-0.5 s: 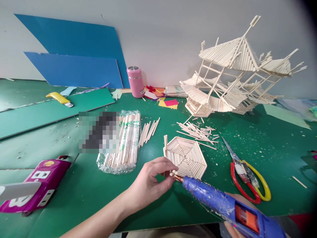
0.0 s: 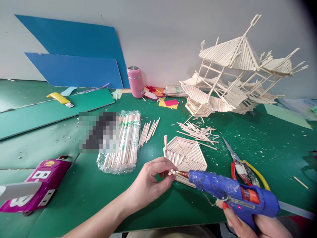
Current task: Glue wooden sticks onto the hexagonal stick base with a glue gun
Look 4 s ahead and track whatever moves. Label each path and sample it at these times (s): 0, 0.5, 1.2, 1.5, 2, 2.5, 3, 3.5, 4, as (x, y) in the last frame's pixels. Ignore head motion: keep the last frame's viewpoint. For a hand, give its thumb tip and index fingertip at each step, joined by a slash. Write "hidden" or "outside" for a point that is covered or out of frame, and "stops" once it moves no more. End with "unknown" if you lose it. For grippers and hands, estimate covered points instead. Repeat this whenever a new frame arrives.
blue hot glue gun: hidden (231, 178) (228, 174) (227, 173) (226, 172) (225, 172) (228, 172) (258, 145) (250, 140)
short bundle of wooden sticks: (172, 173) (175, 175) (176, 177) (175, 176) (175, 175) (174, 172) (173, 173) (170, 173) (167, 158)
left hand: (175, 175)/(181, 174) (175, 180)/(181, 173) (178, 184)/(186, 180) (177, 185)/(184, 178) (178, 183)/(184, 177) (177, 181)/(182, 176) (176, 183)/(182, 171) (171, 179)/(172, 166) (168, 162)/(167, 157)

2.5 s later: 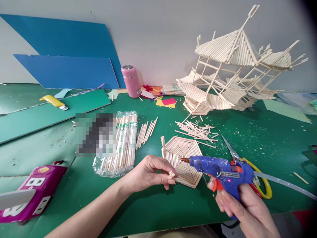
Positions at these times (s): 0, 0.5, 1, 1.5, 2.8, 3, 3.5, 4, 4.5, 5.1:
blue hot glue gun: (225, 172) (228, 172) (259, 143) (250, 137) (248, 139) stops
short bundle of wooden sticks: (171, 175) (171, 175) (169, 174) (165, 159) (170, 150) (169, 151) (169, 152) (171, 150) stops
left hand: (175, 184)/(180, 178) (174, 186)/(180, 173) (169, 181)/(170, 167) (166, 163)/(166, 158) (166, 157)/(168, 157) (165, 156)/(167, 157) (166, 160)/(166, 159) (165, 160)/(166, 157) (170, 149)/(171, 141) (170, 149)/(172, 138)
right hand: (221, 190)/(221, 194) (226, 192)/(223, 195) (255, 158)/(251, 159) (252, 143)/(255, 144) (167, 155)/(164, 155) (167, 156)/(163, 154) (164, 156)/(162, 150) (166, 153)/(162, 153) (167, 153)/(163, 155) (167, 153)/(163, 156)

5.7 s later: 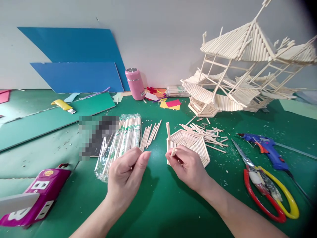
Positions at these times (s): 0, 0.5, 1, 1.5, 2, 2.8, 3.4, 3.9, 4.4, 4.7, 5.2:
left hand: (147, 154)/(144, 169) (175, 151)/(181, 145) (177, 152)/(181, 152) (177, 152)/(181, 151) (177, 152)/(180, 152) (177, 150)/(182, 149) (177, 148)/(181, 149) (175, 150)/(181, 149) stops
right hand: (170, 155)/(167, 161) (170, 155)/(171, 163) (171, 155)/(169, 159) (170, 160)/(169, 161) (170, 160)/(171, 164) (186, 146)/(179, 145) (169, 159)/(170, 162) stops

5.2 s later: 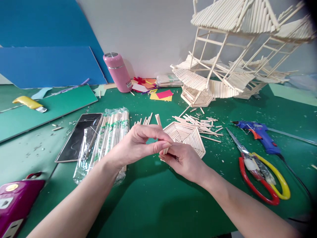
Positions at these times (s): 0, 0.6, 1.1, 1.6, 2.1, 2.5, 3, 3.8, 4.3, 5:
short bundle of wooden sticks: (165, 150) (164, 151) (152, 159) (144, 166) (148, 163) (149, 163) (150, 160) (154, 148) (154, 149) (153, 159)
left hand: (168, 147)/(175, 145) (168, 147)/(174, 145) (167, 147)/(172, 146) (167, 147)/(172, 147) (167, 147)/(171, 147) (167, 147)/(171, 147) (167, 148)/(172, 147) (167, 146)/(173, 148) (167, 146)/(173, 147) (143, 139)/(149, 133)

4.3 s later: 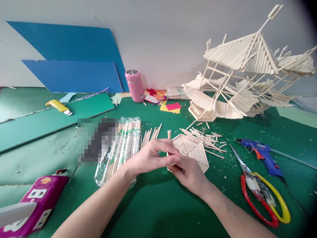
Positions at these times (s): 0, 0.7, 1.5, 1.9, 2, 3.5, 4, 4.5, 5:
hexagonal stick base: (187, 155) (187, 155) (187, 155) (186, 155) (187, 154) (191, 141) (184, 140) (186, 171) (181, 184)
short bundle of wooden sticks: (172, 164) (169, 171) (176, 179) (176, 179) (174, 177) (225, 148) (190, 156) (172, 191) (166, 187)
left hand: (178, 160)/(184, 161) (159, 152)/(163, 146) (164, 175)/(166, 161) (168, 178)/(165, 159) (168, 179)/(164, 158) (174, 185)/(175, 202) (173, 182)/(169, 189) (166, 184)/(157, 165) (161, 184)/(160, 170)
right hand: (170, 166)/(170, 170) (170, 169)/(167, 170) (209, 157)/(208, 146) (204, 161)/(201, 154) (207, 160)/(201, 153) (198, 132)/(194, 131) (199, 131)/(193, 130) (207, 180)/(207, 161) (211, 186)/(205, 178)

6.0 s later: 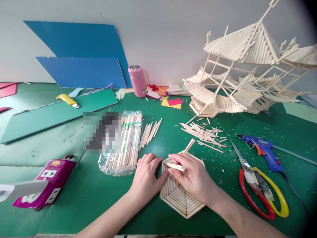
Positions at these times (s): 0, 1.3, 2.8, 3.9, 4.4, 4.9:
short bundle of wooden sticks: (175, 167) (165, 157) (165, 152) (162, 154) stops
left hand: (167, 168)/(165, 161) (165, 169)/(162, 171) (167, 158)/(168, 165) stops
right hand: (172, 169)/(167, 160) (162, 159)/(164, 166) (168, 157)/(163, 150) (178, 172)/(172, 171) stops

